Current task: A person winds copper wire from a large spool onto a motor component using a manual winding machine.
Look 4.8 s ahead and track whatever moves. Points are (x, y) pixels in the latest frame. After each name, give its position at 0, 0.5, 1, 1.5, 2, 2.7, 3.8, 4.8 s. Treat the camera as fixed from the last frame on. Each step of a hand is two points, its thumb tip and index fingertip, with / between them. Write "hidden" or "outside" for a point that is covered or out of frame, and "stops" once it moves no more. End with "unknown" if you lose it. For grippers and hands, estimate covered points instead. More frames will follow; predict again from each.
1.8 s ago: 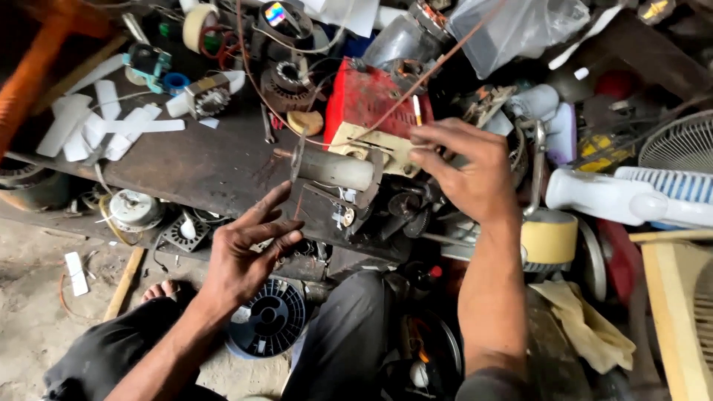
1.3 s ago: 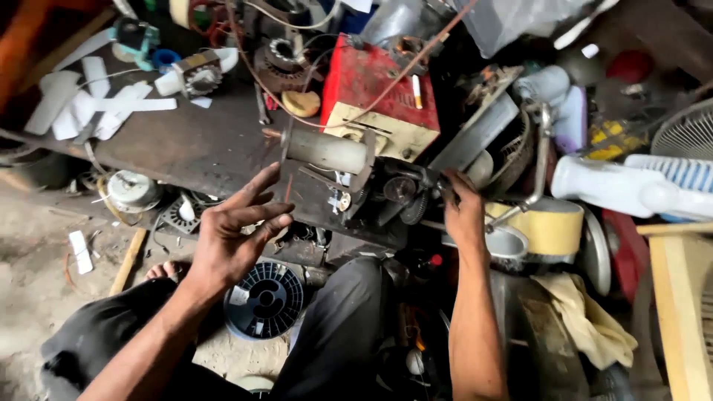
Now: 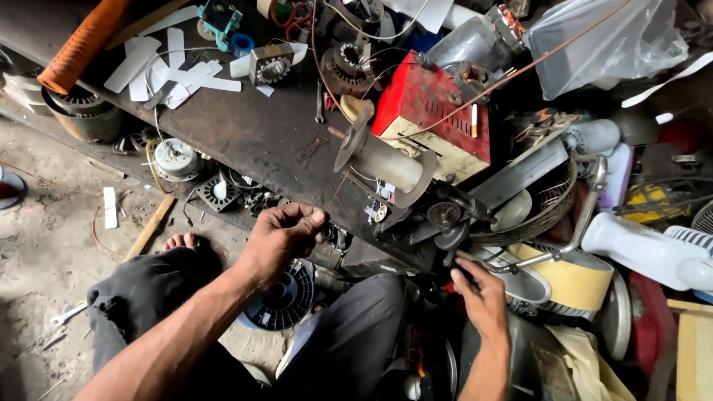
winding machine crank handle: (455, 256) (490, 226) (500, 223) (492, 257) (501, 228) (463, 270) (499, 227) (457, 252)
right hand: (453, 274)/(457, 259) (488, 221)/(484, 209) (492, 224)/(496, 211) (499, 264)/(499, 249) (501, 238)/(507, 224) (464, 283)/(464, 265) (506, 236)/(512, 227) (445, 261)/(451, 269)

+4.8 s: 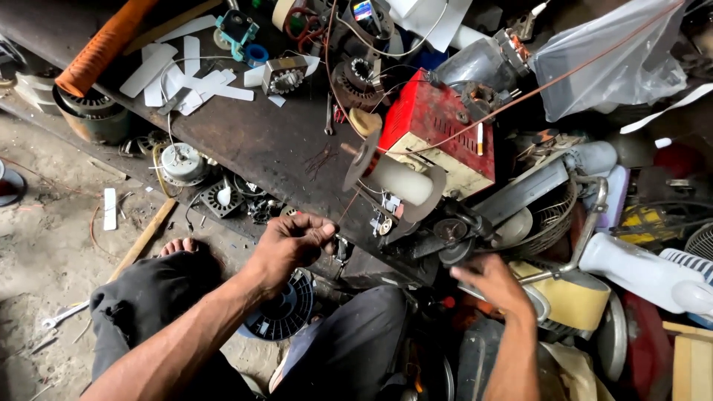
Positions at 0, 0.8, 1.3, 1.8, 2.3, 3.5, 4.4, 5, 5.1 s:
winding machine crank handle: (463, 265) (462, 281) (511, 252) (486, 252) (487, 285) (504, 235) (477, 288) (468, 259) (476, 291)
right hand: (451, 274)/(457, 282) (461, 292)/(457, 279) (511, 251)/(517, 241) (474, 258)/(470, 243) (483, 299)/(482, 281) (490, 241)/(499, 224) (479, 298)/(475, 285) (454, 271)/(453, 256) (474, 303)/(473, 286)

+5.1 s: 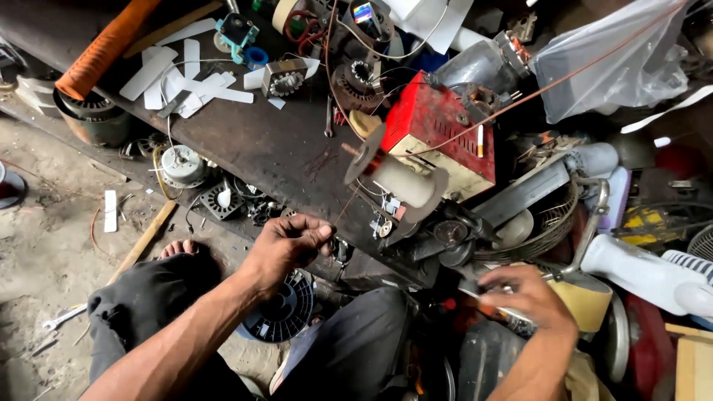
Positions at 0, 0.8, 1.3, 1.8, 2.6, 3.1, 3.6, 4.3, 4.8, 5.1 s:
winding machine crank handle: (479, 288) (517, 241) (475, 261) (515, 261) (500, 231) (465, 280) (511, 236) (512, 237) (468, 264) (490, 241)
right hand: (477, 301)/(475, 284) (513, 239)/(521, 230) (457, 268)/(460, 270) (510, 269)/(517, 251) (489, 236)/(495, 221) (463, 298)/(464, 281) (504, 237)/(516, 226) (506, 237)/(516, 228) (482, 256)/(487, 242) (478, 257)/(476, 248)

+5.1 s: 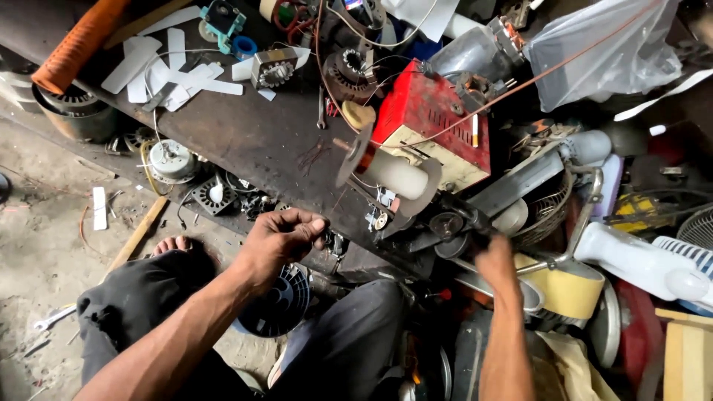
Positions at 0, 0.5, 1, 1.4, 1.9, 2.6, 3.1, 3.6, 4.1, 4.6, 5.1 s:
winding machine crank handle: (485, 235) (477, 277) (494, 226) (485, 234) (475, 280) (476, 279) (498, 225) (455, 268) (506, 244) (476, 237) (478, 276)
right hand: (473, 250)/(471, 242) (471, 293)/(472, 275) (485, 230)/(492, 215) (467, 246)/(467, 237) (470, 295)/(471, 278) (467, 296)/(467, 275) (488, 231)/(498, 214) (453, 289)/(452, 276) (500, 250)/(507, 235) (458, 245)/(457, 237) (471, 291)/(470, 275)

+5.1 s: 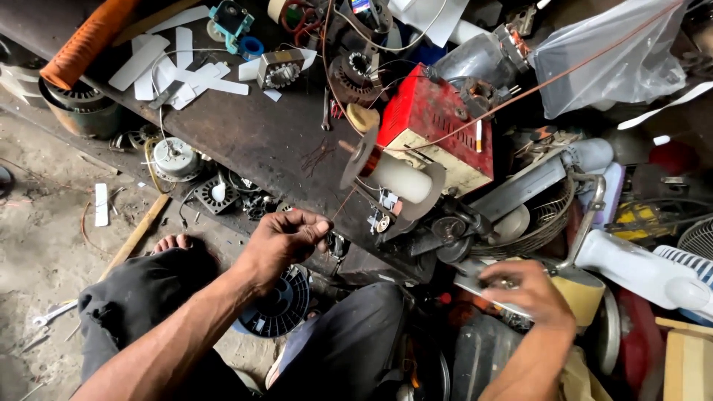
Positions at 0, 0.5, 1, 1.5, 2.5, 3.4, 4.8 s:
winding machine crank handle: (483, 281) (498, 231) (457, 275) (509, 242) (503, 274) (483, 242) (504, 235)
right hand: (476, 296)/(475, 280) (488, 235)/(494, 219) (452, 294)/(454, 284) (503, 244)/(513, 231) (494, 286)/(500, 270) (471, 244)/(470, 235) (498, 233)/(508, 223)

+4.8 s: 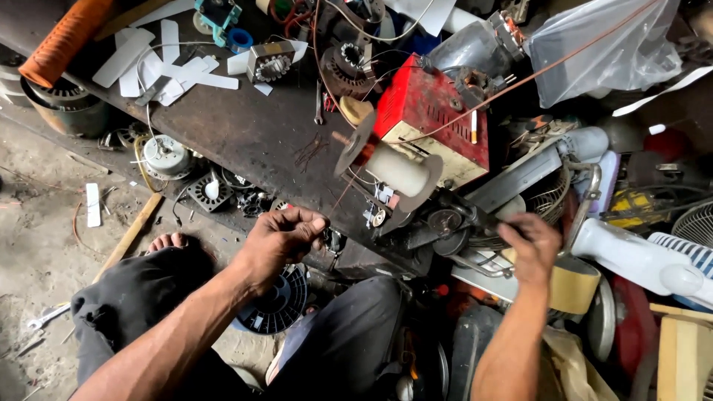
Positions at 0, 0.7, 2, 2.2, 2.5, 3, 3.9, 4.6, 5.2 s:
winding machine crank handle: (502, 226) (507, 238) (457, 255) (506, 228) (498, 259) (492, 227) (470, 277) (454, 271) (487, 223)
right hand: (497, 225)/(506, 214) (500, 241)/(511, 227) (444, 268)/(453, 276) (499, 229)/(509, 219) (498, 270)/(501, 254) (480, 227)/(480, 211) (472, 287)/(469, 272) (456, 284)/(450, 272) (475, 226)/(479, 211)

